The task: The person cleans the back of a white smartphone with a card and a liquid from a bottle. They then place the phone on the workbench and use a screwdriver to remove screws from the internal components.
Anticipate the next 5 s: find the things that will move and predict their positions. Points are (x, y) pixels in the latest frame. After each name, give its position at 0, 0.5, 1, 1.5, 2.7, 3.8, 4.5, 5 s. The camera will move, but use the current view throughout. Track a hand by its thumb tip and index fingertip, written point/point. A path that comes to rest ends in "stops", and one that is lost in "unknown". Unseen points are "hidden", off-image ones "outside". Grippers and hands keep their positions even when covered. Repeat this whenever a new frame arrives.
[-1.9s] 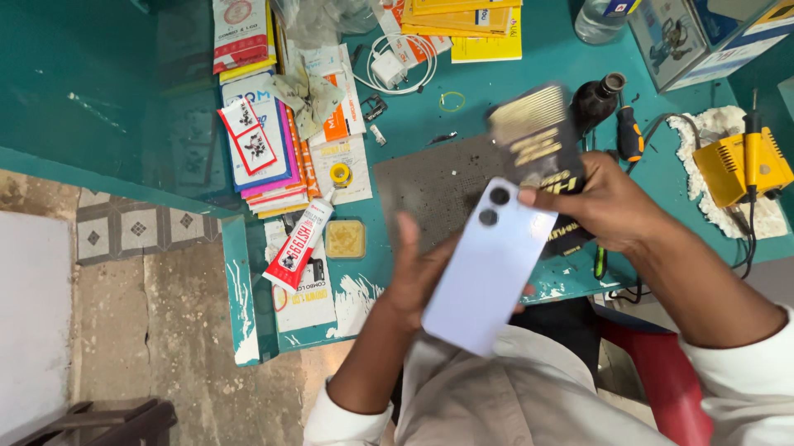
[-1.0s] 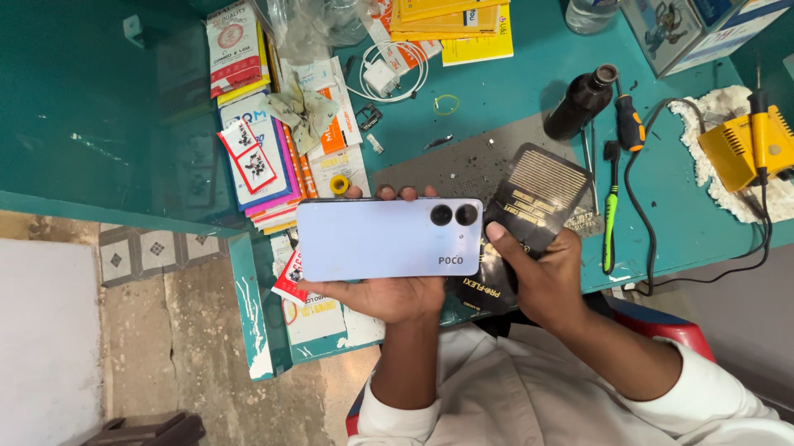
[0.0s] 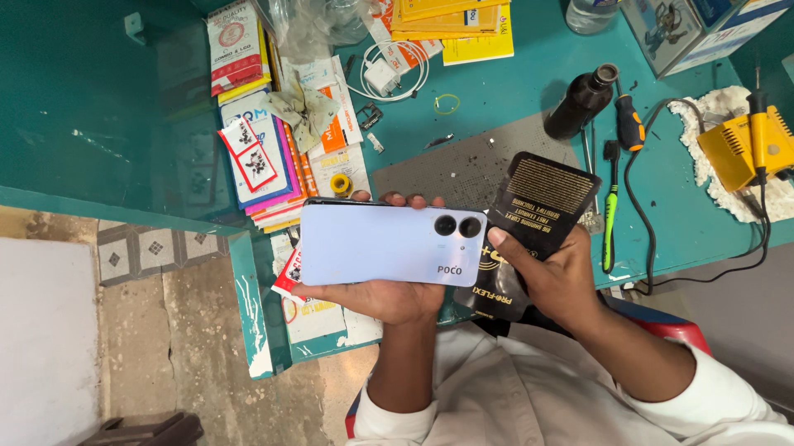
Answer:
white POCO smartphone: (393, 244) (387, 240) (391, 238) (399, 240) (373, 257) hidden (372, 257) (374, 259)
phone back cover: (393, 245) (387, 241) (391, 238) (399, 240) (373, 257) hidden (372, 257) (374, 259)
black card with gold print: (524, 235) (514, 250) (519, 278) (538, 281) (469, 283) stops
dark brown bottle: (578, 104) (578, 104) (578, 104) (578, 104) (578, 103) (506, 173) (503, 167) (496, 165)
left hand: (291, 294)/(361, 197) (285, 273)/(368, 191) (285, 248)/(388, 188) (297, 244)/(401, 192) (282, 271)/(346, 205) unknown
right hand: (494, 237)/(494, 233) (494, 250)/(491, 243) (497, 265)/(491, 255) (503, 271)/(501, 264) (558, 130)/(598, 80) (489, 224)/(454, 223) (481, 223)/(443, 214) (473, 229)/(435, 213)

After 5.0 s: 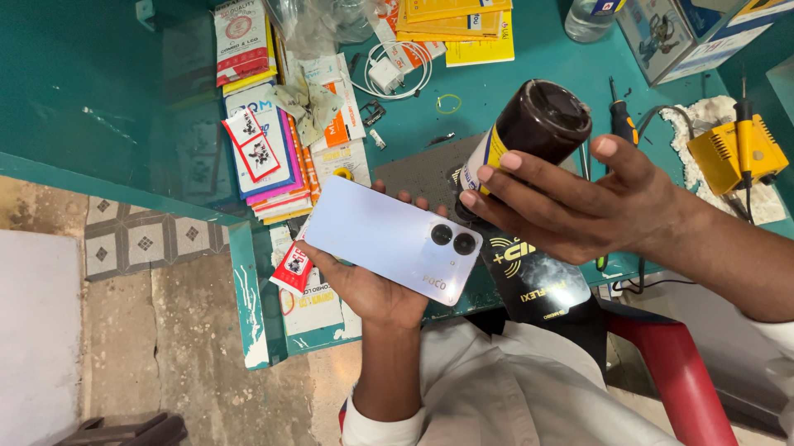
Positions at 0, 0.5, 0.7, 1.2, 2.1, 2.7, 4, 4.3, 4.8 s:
black card with gold print: (521, 244) (521, 244) (521, 244) (521, 244) (521, 244) (521, 244) (521, 217) (520, 214) (519, 204)
dark brown bottle: (525, 142) (512, 143) (509, 138) (535, 132) (537, 141) (540, 119) (558, 103) stops
left hand: (298, 245)/(378, 187) (298, 244)/(355, 181) (300, 245)/(354, 182) (296, 244)/(372, 188) (298, 248)/(367, 186) (299, 246)/(380, 191) (297, 250)/(398, 190) (298, 258)/(400, 194) (301, 263)/(399, 194)
right hand: (495, 209)/(460, 191) (482, 207)/(449, 192) (478, 206)/(444, 187) (506, 195)/(476, 184) (515, 202)/(479, 192) (531, 158)/(495, 142) (503, 236)/(496, 230) (502, 243)/(499, 228) (496, 244)/(493, 224)

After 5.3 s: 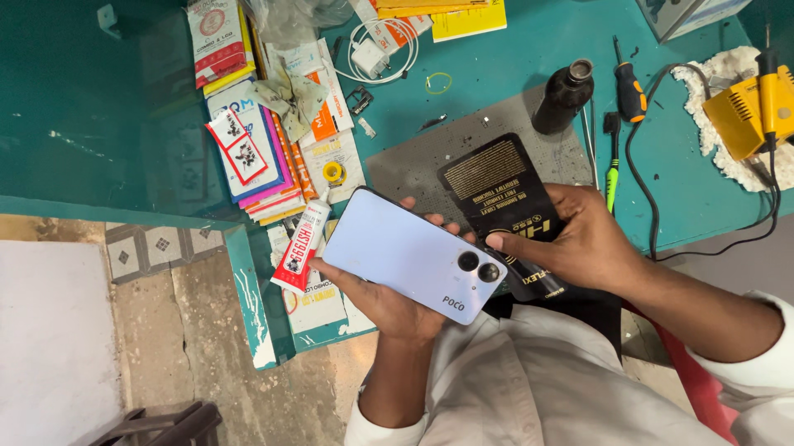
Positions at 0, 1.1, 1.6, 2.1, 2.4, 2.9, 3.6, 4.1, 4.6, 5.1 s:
white POCO smartphone: (414, 255) (388, 255) (397, 252) (403, 254) (407, 253) (399, 251) (412, 249) (424, 244) (419, 241) (390, 257)
phone back cover: (414, 255) (388, 256) (400, 253) (404, 254) (408, 253) (401, 251) (414, 250) (425, 242) (421, 240) (424, 73)
black card with gold print: (512, 219) (506, 218) (502, 215) (496, 212) (499, 212) (503, 209) (494, 202) (488, 208) (485, 215) (493, 111)
left hand: (313, 268)/(408, 203) (289, 281)/(360, 202) (296, 276)/(379, 201) (300, 273)/(388, 201) (303, 267)/(395, 201) (298, 274)/(381, 200) (309, 259)/(395, 191) (331, 245)/(392, 184) (331, 244)/(391, 190) (303, 265)/(373, 213)
right hand: (496, 242)/(491, 219) (484, 232)/(490, 209) (494, 233)/(495, 211) (483, 231)/(482, 208) (485, 226)/(484, 203) (482, 223)/(485, 197) (477, 226)/(477, 188) (471, 226)/(471, 182) (475, 239)/(475, 184) (471, 131)/(470, 96)

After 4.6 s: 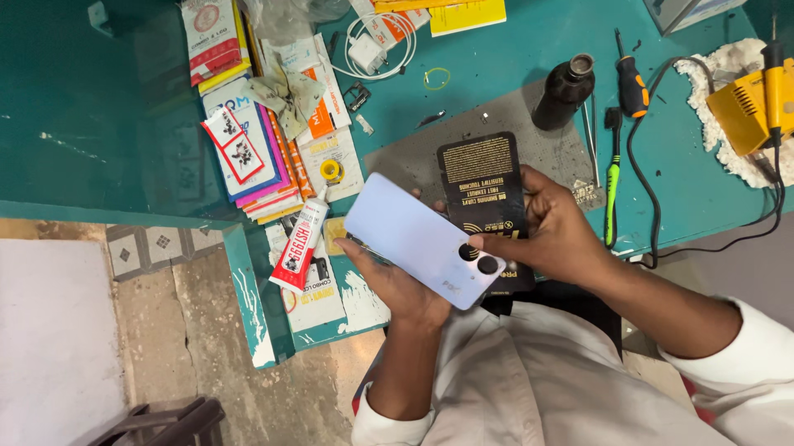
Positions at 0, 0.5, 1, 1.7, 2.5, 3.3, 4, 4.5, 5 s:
white POCO smartphone: (423, 242) (394, 256) (374, 269) (380, 256) (456, 251) (433, 241) (428, 230) (429, 206) (450, 175)
phone back cover: (424, 239) (427, 74) (409, 100) stops
black card with gold print: (488, 214) (496, 111) (459, 38) (405, 59) stops
small metal scalpel blade: (432, 119) (432, 119) (432, 119) (465, 150) (500, 183) (497, 180) (578, 139) (651, 102) (638, 104)
left hand: (336, 244)/(395, 191) (309, 265)/(377, 213) (285, 281)/(342, 226) (289, 281)/(352, 208) (433, 285)/(425, 261) (432, 276)/(418, 260) (427, 265)/(416, 245) (432, 259)/(412, 228) (486, 260)/(469, 225)
right hand: (479, 240)/(479, 185) (475, 133)/(474, 98) (465, 93)/(457, 61) (446, 158)/(455, 128) (504, 201)/(496, 178) (515, 187)/(521, 179) (565, 170)/(568, 167) (646, 134)/(654, 135) (505, 182)/(491, 157)

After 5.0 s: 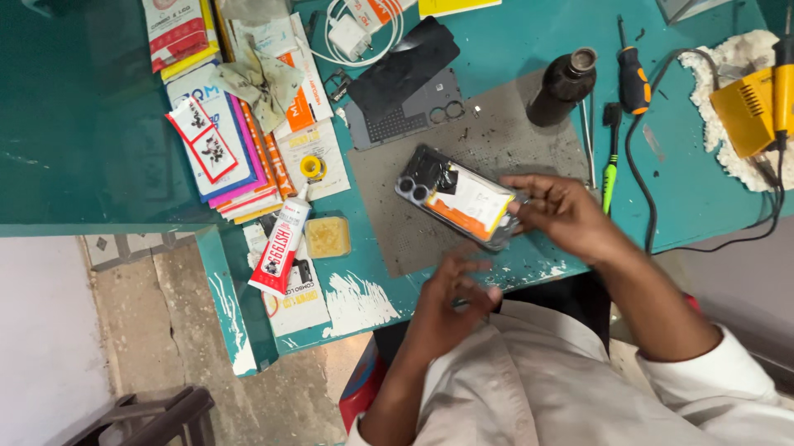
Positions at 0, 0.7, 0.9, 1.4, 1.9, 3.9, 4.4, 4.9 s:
white POCO smartphone: (458, 197) (463, 187) (464, 195) (465, 196) (470, 198) (412, 194) stops
left hand: (496, 291)/(478, 253) (446, 226)/(403, 148) (458, 234)/(385, 175) (456, 238)/(387, 182) (459, 237)/(434, 197) (311, 236)/(232, 167) (352, 214)/(303, 185) (427, 282)/(409, 291)
right hand: (514, 210)/(500, 182) (463, 188)/(461, 167) (442, 207)/(442, 181) (442, 204)/(443, 184) (452, 202)/(451, 188) unknown

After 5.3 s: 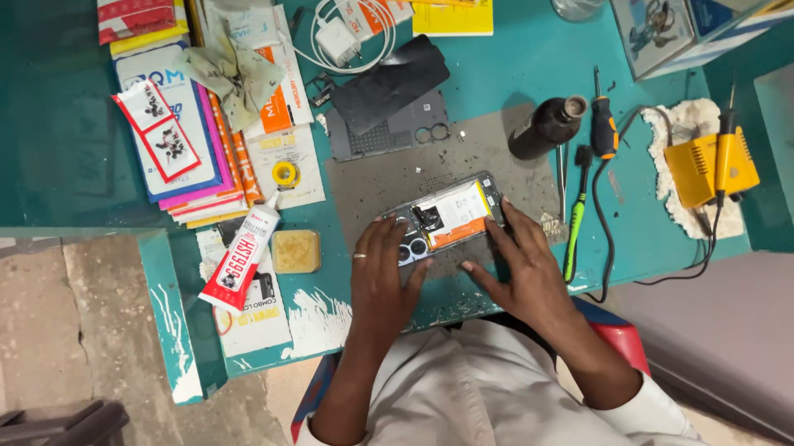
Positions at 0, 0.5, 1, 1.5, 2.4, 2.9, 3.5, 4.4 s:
black and orange screwdriver: (603, 123) (603, 123) (603, 123) (603, 123) (657, 168) (485, 259) (442, 253) (420, 261)
left hand: (428, 260)/(402, 225) (499, 311)/(498, 271) (432, 263)/(399, 202) (366, 263)/(362, 265) (393, 267)/(369, 246) (404, 270)/(372, 233) (403, 267)/(360, 228) (403, 267)/(362, 228)
right hand: (468, 265)/(489, 217) (510, 253)/(481, 245) (476, 353)/(446, 287) (585, 171)/(611, 160) (645, 171)/(694, 169) (475, 265)/(499, 244) (427, 259)/(461, 249) (412, 270)/(418, 259)

